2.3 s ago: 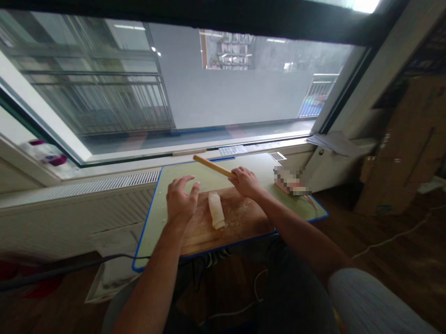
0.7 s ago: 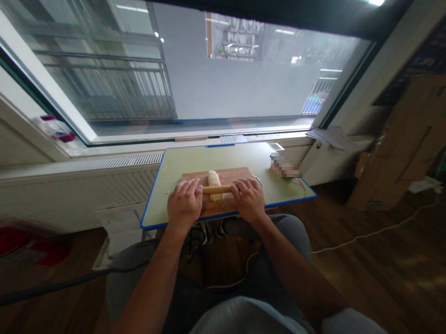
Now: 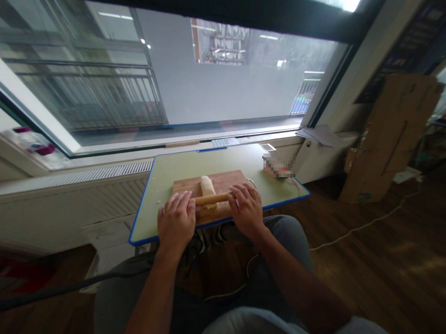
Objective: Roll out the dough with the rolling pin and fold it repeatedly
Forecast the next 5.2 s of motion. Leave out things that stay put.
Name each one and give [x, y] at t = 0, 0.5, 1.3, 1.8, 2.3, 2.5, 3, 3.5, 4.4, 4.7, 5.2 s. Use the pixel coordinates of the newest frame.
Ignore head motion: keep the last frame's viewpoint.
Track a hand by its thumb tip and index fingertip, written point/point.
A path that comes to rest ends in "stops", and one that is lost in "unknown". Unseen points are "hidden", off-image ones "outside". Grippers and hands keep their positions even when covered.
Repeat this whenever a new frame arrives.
left hand: [193, 201]/[192, 192] [192, 191]/[192, 187] [193, 202]/[194, 192] [192, 189]/[193, 187] [192, 191]/[193, 188] [193, 192]/[193, 188] [193, 188]/[194, 186] [193, 197]/[194, 190] [194, 193]/[195, 189] [193, 203]/[192, 193] [195, 208]/[196, 196]
right hand: [230, 196]/[228, 189] [228, 186]/[225, 187] [231, 197]/[228, 191] [228, 188]/[225, 187] [227, 186]/[224, 185] [228, 189]/[225, 186] [227, 186]/[224, 185] [228, 192]/[226, 187] [227, 192]/[225, 189] [228, 200]/[226, 193] [230, 202]/[227, 194]

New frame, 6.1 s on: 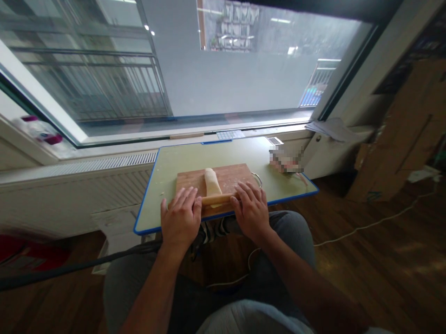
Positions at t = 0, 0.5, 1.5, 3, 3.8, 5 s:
wooden rolling pin: [215, 199] [213, 189] [215, 199] [214, 193] stops
left hand: [199, 198]/[199, 189] [197, 180]/[195, 173] [199, 194]/[198, 186] [201, 178]/[200, 174] [199, 180]/[199, 175] [200, 183]/[200, 178]
right hand: [233, 197]/[233, 188] [228, 177]/[227, 178] [229, 200]/[230, 192] [227, 181]/[228, 176] [227, 183]/[229, 177] [231, 184]/[232, 179]

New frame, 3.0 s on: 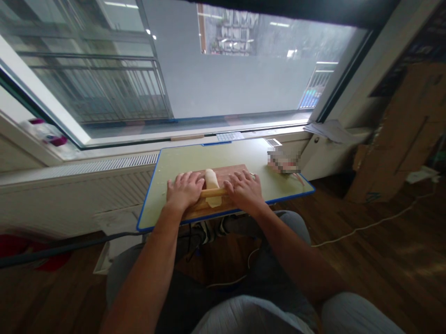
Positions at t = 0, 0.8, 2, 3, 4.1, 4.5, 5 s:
wooden rolling pin: [213, 193] [213, 193] [215, 194] [216, 203] [215, 193] [216, 204] [216, 199]
left hand: [201, 178]/[200, 174] [199, 180]/[199, 175] [200, 183]/[200, 178] [203, 199]/[202, 191] [201, 182]/[200, 179] [204, 208]/[202, 198] [201, 207]/[200, 199]
right hand: [226, 181]/[227, 176] [226, 183]/[228, 177] [229, 183]/[231, 179] [231, 199]/[231, 192] [228, 181]/[228, 179] [232, 206]/[232, 196] [235, 202]/[233, 196]

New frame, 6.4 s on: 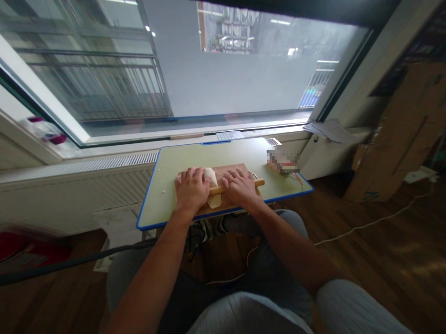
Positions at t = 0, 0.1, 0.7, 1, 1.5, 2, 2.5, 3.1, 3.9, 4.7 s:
wooden rolling pin: [223, 189] [223, 192] [224, 194] [223, 189] [224, 202] [223, 206] [225, 208] [241, 179] [243, 179] [216, 177]
folded pale dough: [213, 186] [211, 187] [212, 186] [212, 184] [212, 185] [212, 188] [212, 188] [212, 190] [205, 174] [209, 189]
left hand: [207, 178]/[204, 171] [207, 179]/[203, 171] [207, 185]/[204, 174] [206, 177]/[203, 170] [212, 197]/[209, 186] [211, 212]/[210, 203] [211, 213]/[207, 203] [213, 209]/[214, 203] [207, 180]/[198, 179] [196, 172]/[195, 168]
right hand: [222, 180]/[221, 177] [223, 182]/[222, 178] [224, 190]/[224, 182] [227, 178]/[229, 172] [236, 200]/[237, 194] [238, 206]/[241, 202] [242, 209]/[245, 203] [245, 194]/[251, 196] [245, 194]/[250, 198] [230, 183]/[232, 180]

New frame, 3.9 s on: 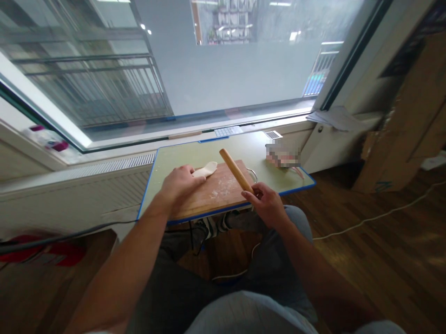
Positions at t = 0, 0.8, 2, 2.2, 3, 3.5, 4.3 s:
wooden rolling pin: [240, 176] [212, 175] [213, 172] [213, 171] [211, 171] [213, 159] [205, 178]
folded pale dough: [201, 173] [206, 188] [208, 193] [210, 194] [210, 192] [211, 190] [206, 190]
left hand: [203, 178]/[195, 178] [191, 171]/[191, 167] [194, 163]/[196, 159] [194, 159]/[196, 159] [190, 160]/[194, 162] [193, 151]/[197, 156] [186, 173]/[189, 171]
right hand: [242, 192]/[248, 195] [227, 180]/[230, 177] [226, 165]/[228, 159] [224, 163]/[224, 160] [223, 164]/[229, 160] [226, 148]/[238, 157] [212, 170]/[215, 164]

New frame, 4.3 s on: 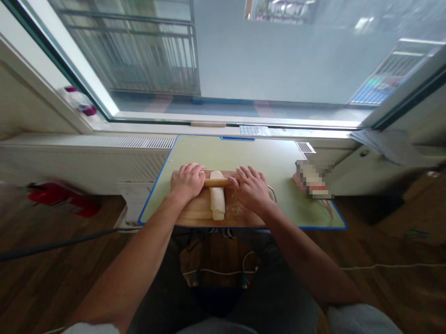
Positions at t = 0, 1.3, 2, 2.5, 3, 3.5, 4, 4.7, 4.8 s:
left hand: [201, 173]/[204, 170] [202, 181]/[200, 186] [203, 182]/[202, 186] [201, 177]/[204, 171] [202, 176]/[205, 172] [203, 173]/[206, 168] [203, 175]/[205, 171] [204, 164]/[205, 160] [203, 162]/[205, 159]
right hand: [230, 179]/[234, 170] [231, 192]/[233, 185] [230, 183]/[235, 186] [233, 176]/[234, 177] [234, 175]/[234, 169] [231, 172]/[232, 168] [231, 176]/[232, 173] [229, 164]/[230, 162] [229, 163]/[229, 161]

